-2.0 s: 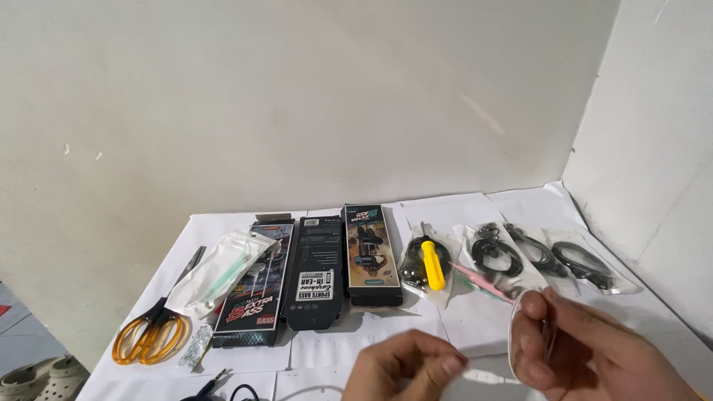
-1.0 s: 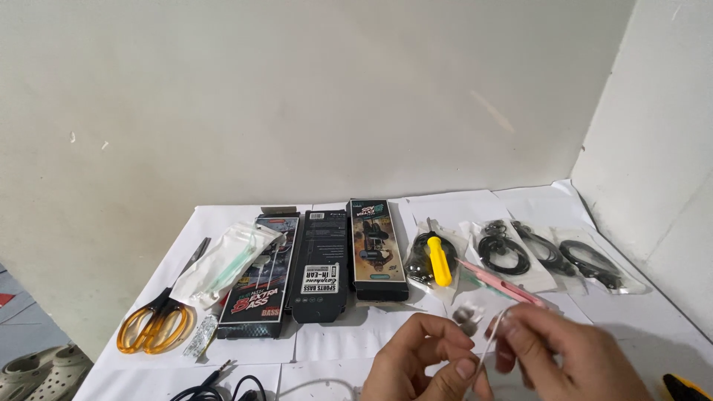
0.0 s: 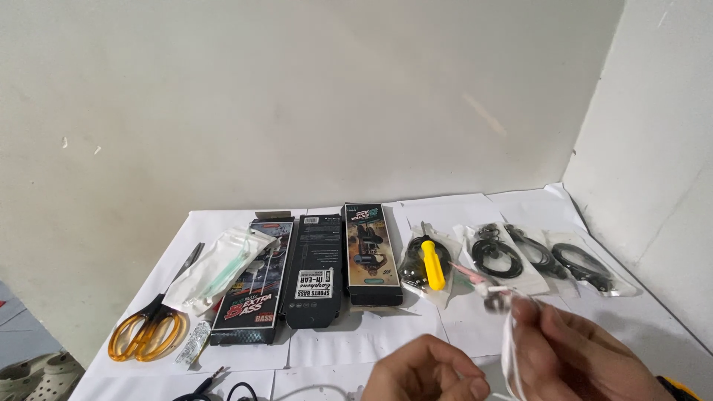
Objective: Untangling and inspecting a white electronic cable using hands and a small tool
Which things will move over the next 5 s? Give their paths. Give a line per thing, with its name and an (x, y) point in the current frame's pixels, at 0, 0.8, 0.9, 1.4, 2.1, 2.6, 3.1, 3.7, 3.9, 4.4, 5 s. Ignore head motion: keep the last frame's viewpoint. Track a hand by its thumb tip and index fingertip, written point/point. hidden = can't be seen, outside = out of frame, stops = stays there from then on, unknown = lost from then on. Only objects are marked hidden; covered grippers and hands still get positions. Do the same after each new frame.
white wired earphones: (509, 338) (485, 363) (490, 337) (490, 333) (498, 353) (465, 382) (460, 369) (470, 348) (470, 366) (480, 348) (490, 339)
left hand: (483, 385)/(470, 372) (463, 368)/(463, 343) (466, 367)/(464, 342) (483, 389)/(476, 382) (459, 367)/(469, 359) (465, 375)/(465, 355) (447, 366)/(455, 349) (443, 344)/(445, 340) (427, 332)/(433, 347) (457, 370)/(464, 375) (483, 390)/(472, 365)
right hand: (555, 316)/(516, 318) (506, 367)/(483, 398) (510, 346)/(489, 360) (513, 328)/(482, 340) (538, 344)/(518, 357) unknown

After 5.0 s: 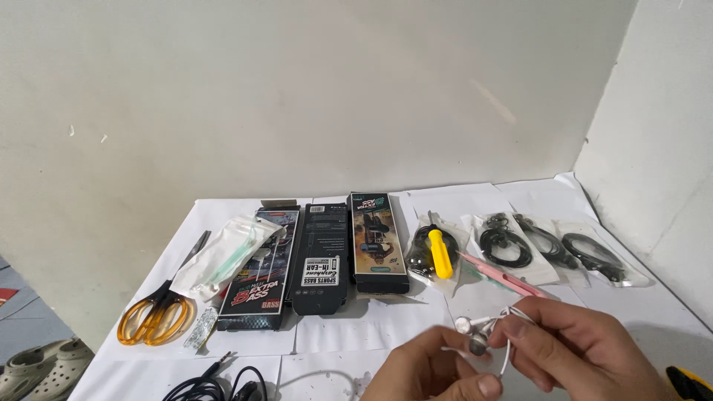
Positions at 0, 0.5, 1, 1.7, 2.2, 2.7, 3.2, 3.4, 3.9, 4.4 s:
white wired earphones: (497, 331) (469, 347) (476, 353) (491, 371) (517, 384) (476, 398) (478, 372) (479, 361) (499, 301) (524, 309)
left hand: (490, 381)/(479, 356) (487, 387)/(481, 335) (489, 382)/(476, 338) (475, 367)/(478, 347) (503, 390)/(507, 392) (483, 379)/(459, 351) (479, 374)/(452, 340) (475, 372)/(451, 333) (484, 383)/(463, 343) (499, 394)/(481, 379)
right hand: (520, 332)/(490, 343) (483, 365)/(471, 370) (506, 342)/(496, 368) (510, 330)/(533, 366) (518, 355)/(540, 379) (508, 390)/(491, 388) (471, 400)/outside (481, 379)/(462, 379) (501, 337)/(468, 310) (539, 312)/(508, 281)

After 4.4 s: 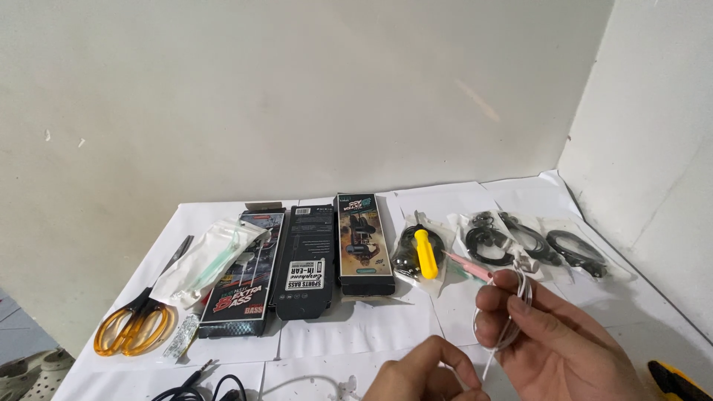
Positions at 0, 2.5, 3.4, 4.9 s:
white wired earphones: (509, 306) (511, 301) (465, 350) (506, 317)
left hand: (484, 393)/(467, 378) (472, 382)/(488, 390) (430, 337)/(427, 323) (476, 396)/(482, 380)
right hand: (524, 310)/(493, 279) (591, 267)/(485, 267) (486, 346)/(441, 357) (533, 301)/(489, 278)

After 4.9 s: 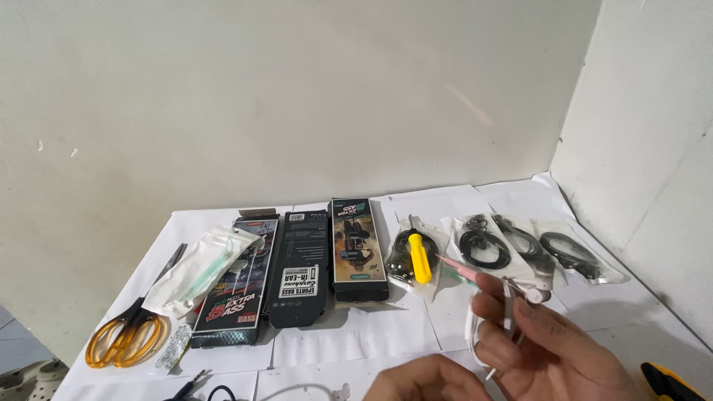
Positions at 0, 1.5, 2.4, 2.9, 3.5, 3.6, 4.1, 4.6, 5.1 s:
white wired earphones: (499, 321) (468, 360) (460, 349) (462, 356) (457, 351) (460, 352) (466, 357) (459, 361) (456, 354)
left hand: outside/(476, 385) (445, 366)/(458, 342) (453, 378)/(445, 332) (444, 365)/(445, 335) (434, 367)/(440, 334) (438, 366)/(439, 333) (429, 367)/(452, 335) (427, 357)/(446, 350) (445, 374)/(442, 351)
right hand: (525, 305)/(482, 282) (491, 326)/(490, 369) (489, 327)/(474, 345) (483, 332)/(465, 355) (478, 331)/(461, 369) (481, 328)/(461, 367) (488, 328)/(476, 366) (470, 334)/(470, 380) (467, 338)/(463, 375)

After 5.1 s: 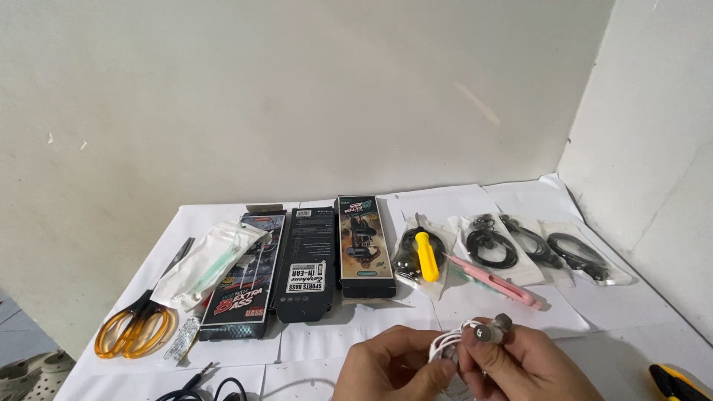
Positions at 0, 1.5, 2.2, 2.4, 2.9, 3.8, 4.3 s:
left hand: (448, 369)/(445, 346) (457, 375)/(459, 350) (399, 325)/(406, 320) (404, 325)/(408, 318) (432, 343)/(442, 343) (448, 360)/(446, 348) (467, 382)/(451, 366)
right hand: (470, 334)/(465, 370) (482, 327)/(463, 342) (492, 324)/(464, 332) (489, 346)/(468, 329) (486, 345)/(467, 331) (482, 328)/(463, 344) (476, 330)/(461, 345)

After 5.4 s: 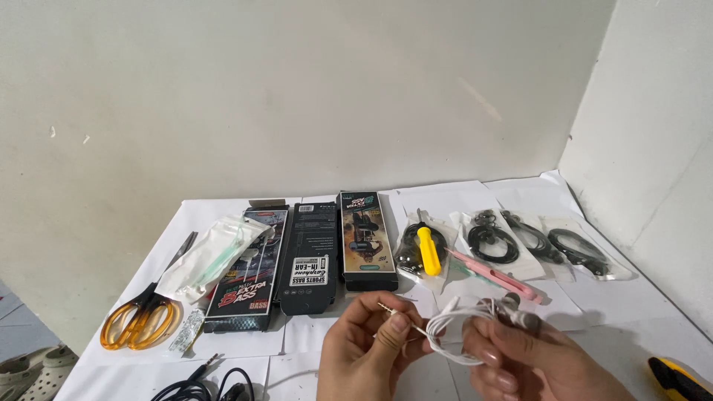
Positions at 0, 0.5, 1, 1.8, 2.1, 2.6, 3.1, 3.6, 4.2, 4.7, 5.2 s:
white wired earphones: (460, 329) (463, 344) (465, 337) (457, 331) (455, 329) (462, 327) (464, 316) (461, 310) (464, 320) (459, 331) (466, 319)
left hand: (400, 316)/(403, 306) (425, 332)/(418, 322) (435, 337)/(439, 327) (430, 333)/(424, 316) (429, 331)/(408, 299) (437, 339)/(431, 320) (449, 347)/(452, 325) (420, 336)/(401, 303) (429, 360)/(428, 355) (446, 349)/(412, 300) (459, 361)/(452, 337)
right hand: (494, 324)/(491, 345) (493, 332)/(469, 329) (485, 323)/(466, 341) (488, 317)/(465, 335) (485, 320)/(461, 336) (488, 313)/(464, 331) (493, 306)/(465, 318) (495, 299)/(473, 310) (481, 319)/(458, 332) (481, 333)/(463, 335) (500, 307)/(470, 317)

